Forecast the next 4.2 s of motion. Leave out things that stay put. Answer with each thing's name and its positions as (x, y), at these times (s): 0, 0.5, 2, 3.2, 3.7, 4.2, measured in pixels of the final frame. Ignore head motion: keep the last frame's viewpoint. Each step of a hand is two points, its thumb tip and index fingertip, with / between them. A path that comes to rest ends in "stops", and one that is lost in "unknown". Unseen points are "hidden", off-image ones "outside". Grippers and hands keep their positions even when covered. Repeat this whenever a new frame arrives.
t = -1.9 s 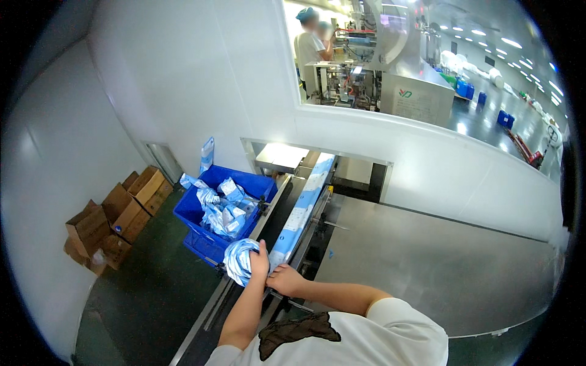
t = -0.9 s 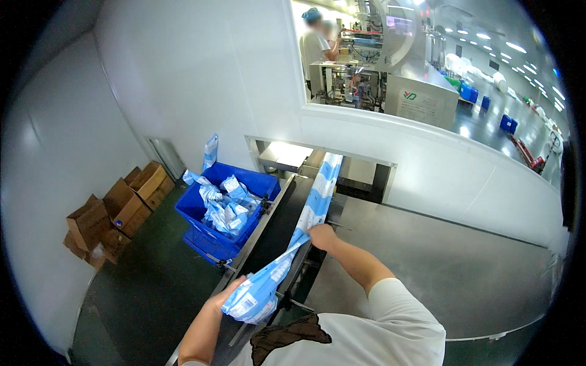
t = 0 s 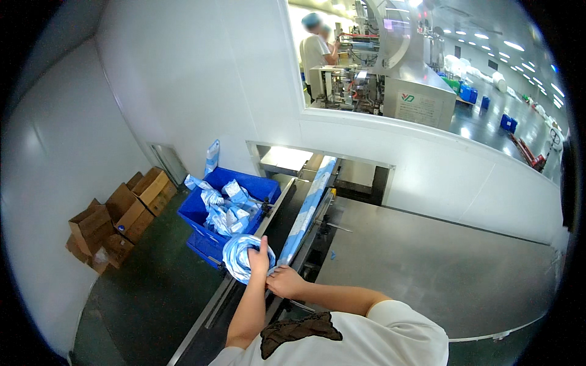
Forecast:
blue and white packaging film strip: (245, 257) (255, 276) (248, 250) (244, 290) (236, 319) (231, 272)
left hand: (264, 237)/(257, 247) (278, 287)/(266, 282) (216, 248)/(238, 230) (258, 291)/(258, 284) (222, 312)/(232, 315) (202, 275)/(217, 253)
right hand: (269, 286)/(271, 282) (301, 254)/(294, 250) (281, 282)/(285, 281) (283, 291)/(262, 265) (307, 239)/(306, 237) (293, 259)/(294, 259)

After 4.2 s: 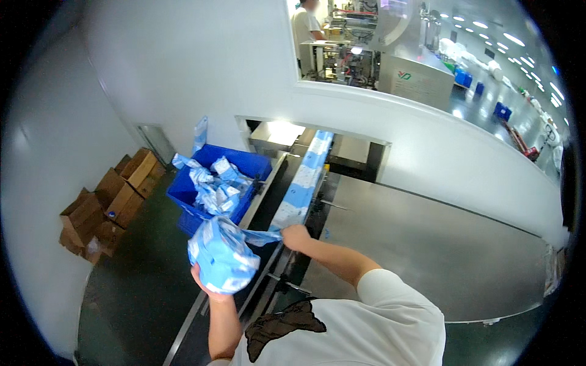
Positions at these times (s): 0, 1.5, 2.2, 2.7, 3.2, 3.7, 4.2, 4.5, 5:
blue and white packaging film strip: (223, 255) (231, 272) (232, 237) (248, 232) (252, 248) (254, 276) (265, 256) (254, 223) (255, 245)
left hand: (195, 263)/(208, 238) (251, 290)/(242, 287) (202, 242)/(216, 222) (271, 213)/(269, 224) (276, 254)/(268, 257) (251, 261)/(258, 269) (230, 253)/(250, 237) (225, 223)/(239, 209) (273, 223)/(275, 234)
right hand: (287, 238)/(287, 238) (315, 199)/(313, 196) (291, 230)/(289, 229) (282, 256)/(283, 253) (310, 218)/(303, 213) (310, 211)/(307, 208) (296, 236)/(295, 231) (289, 254)/(291, 255) (284, 272)/(280, 270)

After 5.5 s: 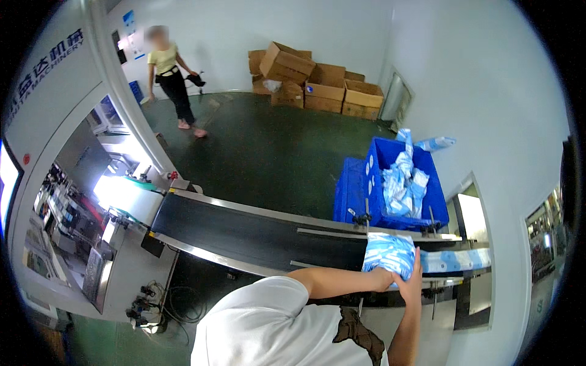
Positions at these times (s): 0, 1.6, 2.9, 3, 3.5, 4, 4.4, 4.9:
blue and white packaging film strip: (389, 256) (336, 237) (316, 252) (352, 255) (432, 241) (392, 237) (369, 228) (339, 241)
left hand: (386, 288)/(393, 280) (296, 278)/(280, 231) (315, 222)/(332, 240) (350, 227)/(370, 242) (428, 257)/(428, 224) (386, 259)/(395, 221) (371, 257)/(374, 212) (366, 236)/(354, 220)
right hand: (396, 275)/(418, 250) (345, 255)/(344, 248) (415, 267)/(418, 260) (411, 265)/(413, 260) (392, 275)/(395, 273) (399, 281)/(403, 272) (429, 279)/(434, 269) (422, 278)/(425, 269)

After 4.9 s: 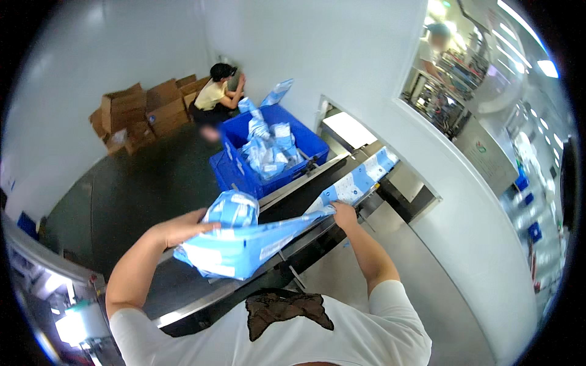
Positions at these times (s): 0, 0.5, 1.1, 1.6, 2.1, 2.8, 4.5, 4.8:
blue and white packaging film strip: (227, 238) (262, 184) (303, 186) (268, 216) (256, 261) (271, 210) (264, 218) (249, 235)
left hand: (221, 226)/(218, 215) (205, 183)/(239, 173) (313, 209)/(294, 179) (273, 239)/(282, 214) (256, 246)/(254, 236) (229, 206)/(251, 202) (266, 259)/(268, 214) (250, 262)/(245, 225)
right hand: (336, 212)/(332, 203) (312, 218)/(317, 219) (282, 234)/(284, 230) (298, 246)/(297, 241) (353, 215)/(349, 204) (313, 224)/(315, 223) (351, 218)/(346, 207) (354, 216)/(351, 207)

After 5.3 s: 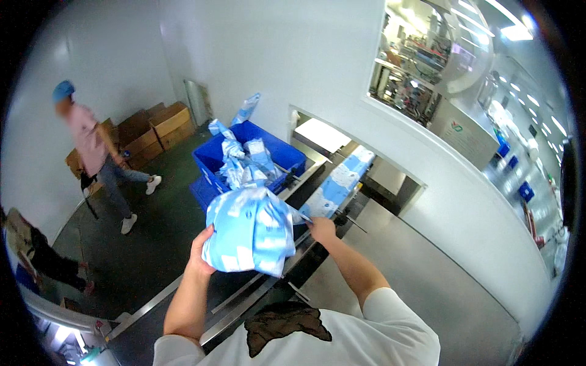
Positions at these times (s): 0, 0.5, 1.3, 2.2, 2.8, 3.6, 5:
blue and white packaging film strip: (250, 231) (259, 193) (267, 223) (248, 224) (294, 219) (275, 248) (263, 262)
left hand: (212, 228)/(227, 222) (269, 197)/(244, 195) (280, 253)/(278, 218) (250, 262)/(274, 250) (281, 212)/(266, 204) (278, 236)/(287, 241) (241, 249)/(273, 259)
right hand: (308, 223)/(312, 224) (281, 245)/(285, 247) (279, 275)/(272, 269) (343, 216)/(340, 210) (308, 226)/(312, 225) (278, 245)/(273, 245) (319, 232)/(317, 224)

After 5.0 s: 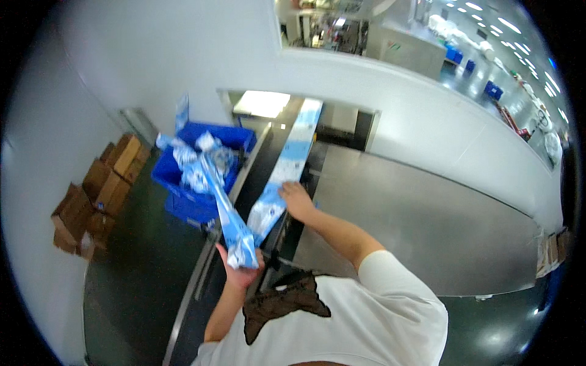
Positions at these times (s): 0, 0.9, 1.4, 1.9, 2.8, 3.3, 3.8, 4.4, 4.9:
blue and white packaging film strip: (242, 249) (245, 251) (250, 253) (250, 253) (257, 255) (260, 259) (258, 257) (260, 254) (263, 248)
small blue scrap: (317, 205) (317, 205) (317, 205) (318, 202) (301, 159) hidden hidden hidden hidden
left hand: (215, 246)/(247, 244) (227, 244)/(247, 241) (234, 245)/(250, 241) (234, 246)/(248, 243) (239, 248)/(255, 246) (242, 252)/(257, 250) (244, 253)/(258, 253) (251, 256)/(258, 256) (265, 257)/(261, 256)
right hand: (287, 198)/(283, 190) (329, 244)/(330, 228) (328, 239)/(327, 223) (319, 217)/(316, 207) (306, 161)/(305, 158) (221, 169)/(216, 151) (287, 179)/(296, 174) (292, 168)/(280, 167) (302, 160)/(288, 164)

